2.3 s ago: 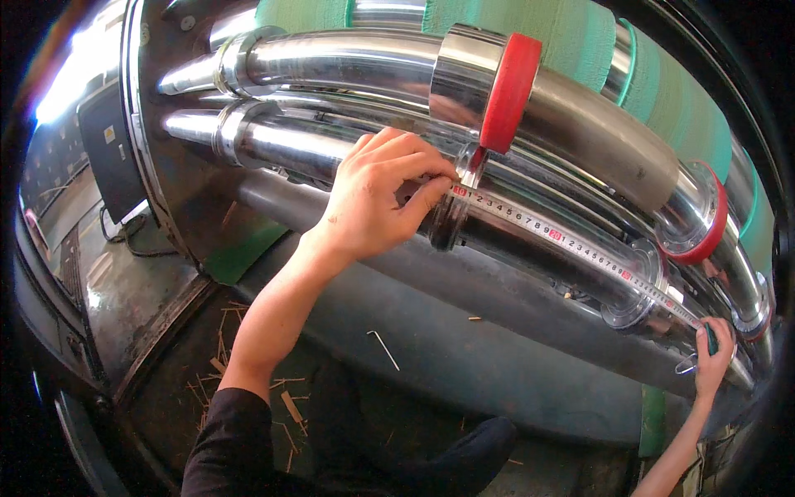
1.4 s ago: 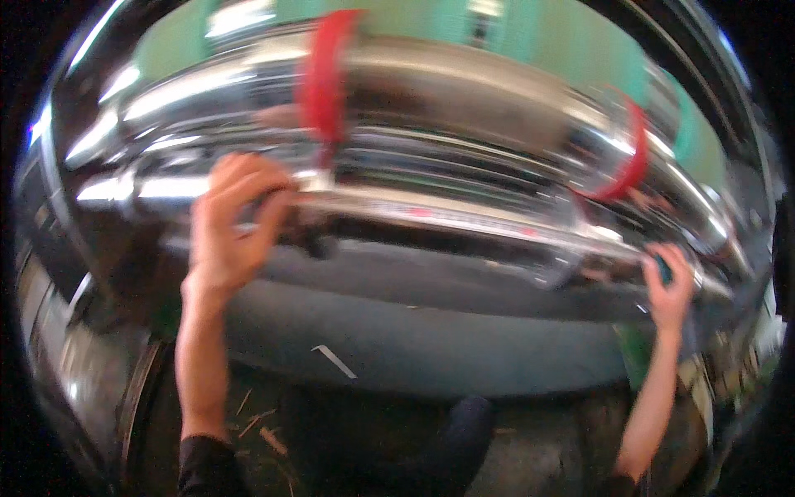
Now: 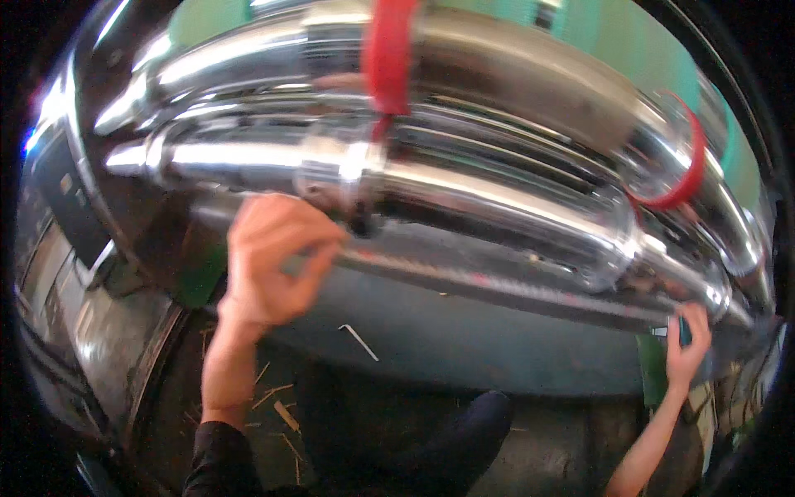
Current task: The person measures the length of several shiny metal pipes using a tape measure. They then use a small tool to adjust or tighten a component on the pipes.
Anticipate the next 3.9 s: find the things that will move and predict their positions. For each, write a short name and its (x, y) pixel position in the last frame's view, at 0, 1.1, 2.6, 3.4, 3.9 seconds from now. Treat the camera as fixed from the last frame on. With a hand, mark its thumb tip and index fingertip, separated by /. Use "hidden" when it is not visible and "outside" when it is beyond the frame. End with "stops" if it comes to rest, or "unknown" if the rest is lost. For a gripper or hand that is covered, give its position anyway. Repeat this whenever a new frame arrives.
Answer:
green tape measure: (683, 331) (640, 391) (693, 285) (701, 285) (704, 290)
left hand: (328, 243)/(330, 236) (371, 302)/(364, 255) (347, 157)/(348, 148) (314, 155)/(318, 146) (313, 154)/(316, 146)
right hand: (676, 319)/(680, 313) (629, 390)/(636, 385) (695, 272)/(699, 262) (685, 267)/(691, 261) (686, 268)/(690, 262)

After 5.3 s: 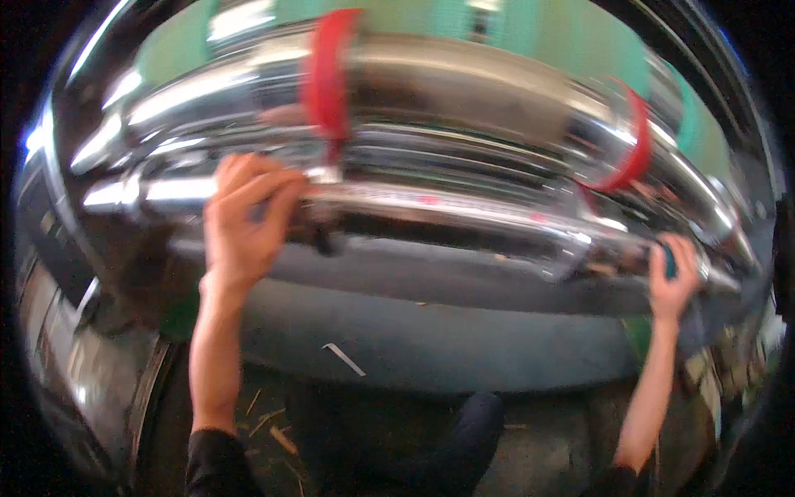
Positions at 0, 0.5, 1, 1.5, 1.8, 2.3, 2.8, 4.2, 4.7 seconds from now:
green tape measure: (667, 260) (677, 268) (678, 268) (613, 356) (587, 386) (602, 377) (631, 362) (668, 260) (672, 263)
flanged steel shaft collar: (311, 211) (311, 211) (311, 211) (311, 211) (299, 200) (293, 201) (307, 204) stops
left hand: (288, 188)/(291, 179) (272, 182)/(273, 176) (269, 179)/(273, 173) (269, 256)/(266, 241) (291, 233)/(322, 219) (303, 227)/(324, 216) (348, 337)/(351, 321) (298, 183)/(303, 172) (300, 186)/(302, 173)
right hand: (658, 247)/(662, 237) (658, 247)/(663, 241) (659, 247)/(664, 240) (602, 354)/(606, 345) (579, 386)/(585, 378) (596, 376)/(603, 368) (629, 359)/(635, 346) (668, 246)/(671, 236) (664, 249)/(667, 239)

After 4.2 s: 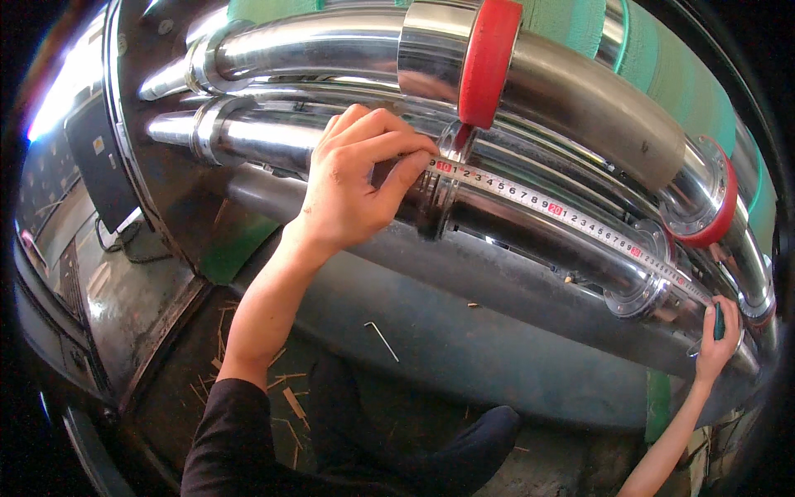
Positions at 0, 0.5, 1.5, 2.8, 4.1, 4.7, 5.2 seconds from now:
green tape measure: (718, 321) (721, 323) (715, 334) (660, 390) (675, 398) (723, 316) (722, 319)
flanged steel shaft collar: (429, 193) (429, 193) (429, 193) (422, 176) (429, 185) stops
left hand: (419, 158)/(426, 149) (418, 161)/(424, 149) (373, 197)/(371, 190) (392, 208)/(410, 202) (402, 290)/(414, 258) (421, 153)/(423, 142) (428, 158)/(429, 148)
right hand: (714, 309)/(718, 301) (711, 310)/(715, 302) (697, 318)/(701, 310) (653, 388)/(659, 382) (668, 394)/(675, 385) (714, 303)/(718, 296) (714, 306)/(718, 299)

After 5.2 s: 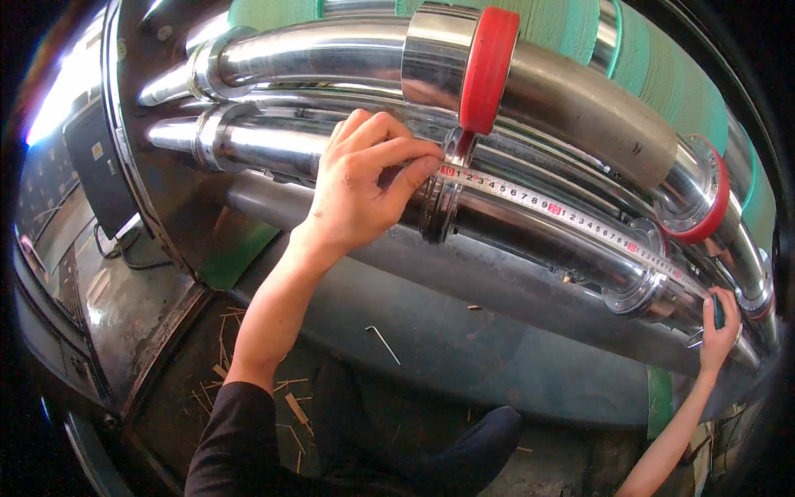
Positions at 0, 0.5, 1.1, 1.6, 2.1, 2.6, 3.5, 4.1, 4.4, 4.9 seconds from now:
green tape measure: (718, 312) (718, 311) (722, 313) (714, 321) (632, 408) (640, 406) (721, 311) (719, 308) (725, 316) (714, 325)
flanged steel shaft collar: (434, 196) (434, 196) (434, 196) (434, 196) (417, 179) (426, 182) (446, 192) stops
left hand: (430, 164)/(430, 154) (425, 164)/(429, 154) (399, 158)/(401, 149) (378, 181)/(380, 172) (397, 210)/(421, 203) (408, 218)/(433, 211) (440, 171)/(444, 163) (419, 166)/(423, 160) (409, 164)/(412, 156) (386, 190)/(386, 184)
right hand: (711, 301)/(714, 294) (712, 302)/(716, 295) (705, 299)/(710, 291) (702, 315)/(706, 307) (625, 408)/(630, 401) (632, 406)/(638, 400) (713, 301)/(716, 294) (705, 300)/(711, 292) (707, 300)/(712, 294) (699, 319)/(706, 312)

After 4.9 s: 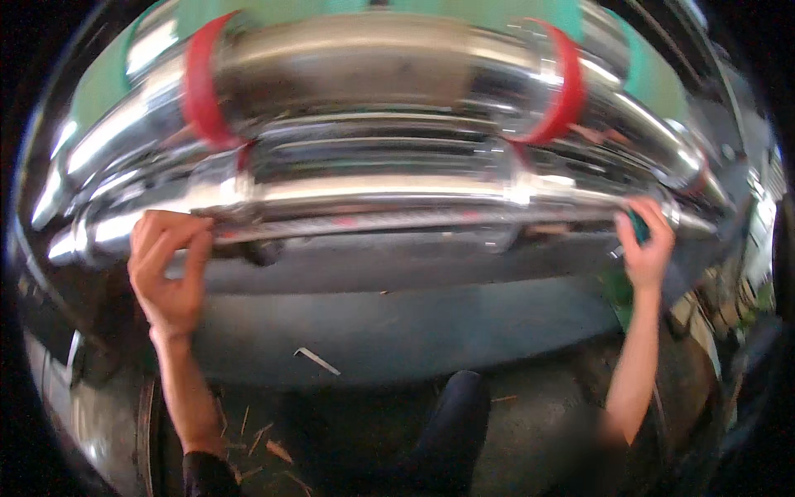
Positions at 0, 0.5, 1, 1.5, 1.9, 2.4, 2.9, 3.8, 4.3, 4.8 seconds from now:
green tape measure: (638, 226) (521, 402) (518, 407) (516, 413) (514, 417) (531, 397) (633, 248) (626, 220) (628, 216) (639, 218)
flanged steel shaft collar: (230, 201) (259, 199) (258, 206) (251, 204) (232, 205) (230, 217) stops
left hand: (199, 234)/(198, 228) (254, 256)/(268, 222) (254, 267)/(270, 228) (253, 272)/(269, 223) (251, 269)/(266, 227) (333, 332)/(326, 303) (225, 230)/(217, 224) (212, 201)/(214, 193) (212, 203)/(214, 195) (189, 205)/(194, 199)
right hand: (624, 219)/(629, 209) (520, 405)/(528, 400) (510, 433)/(512, 433) (507, 423)/(510, 422) (505, 416)/(507, 414) (520, 392)/(521, 386) (635, 243)/(638, 230) (627, 205)/(629, 198) (624, 206)/(628, 195) (616, 204)/(621, 197)

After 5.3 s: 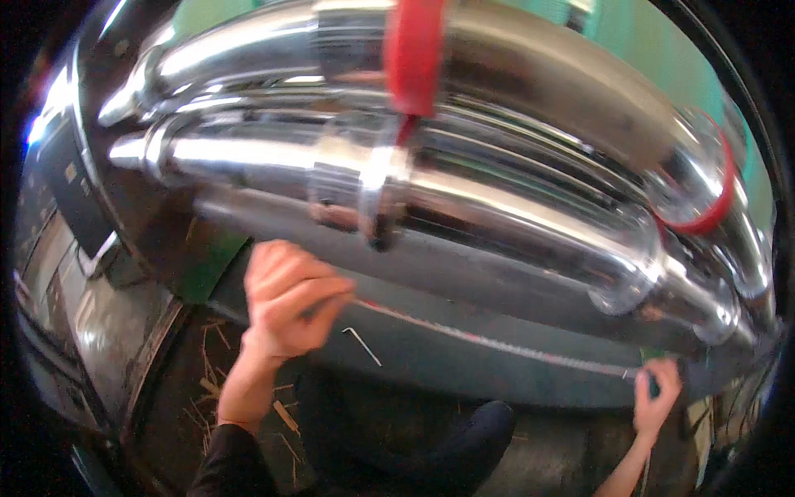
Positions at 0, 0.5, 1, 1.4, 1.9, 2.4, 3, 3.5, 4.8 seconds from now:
green tape measure: (652, 384) hidden hidden hidden (517, 441) (646, 388) (722, 316) stops
flanged steel shaft collar: (359, 178) (364, 173) (374, 176) (379, 184) (381, 181) (363, 187) stops
left hand: (344, 288)/(341, 277) (344, 249)/(375, 198) (345, 256)/(371, 201) (343, 262)/(367, 205) (351, 261)/(372, 206) (353, 293)/(342, 281) (361, 153)/(363, 142) (358, 156)/(359, 147) (321, 153)/(324, 147)
right hand: (641, 377)/(647, 371) (512, 455)/(515, 452) (508, 453)/(511, 453) (508, 449)/(511, 449) (522, 435)/(526, 432) (643, 382)/(652, 370) (707, 290)/(710, 283) stops

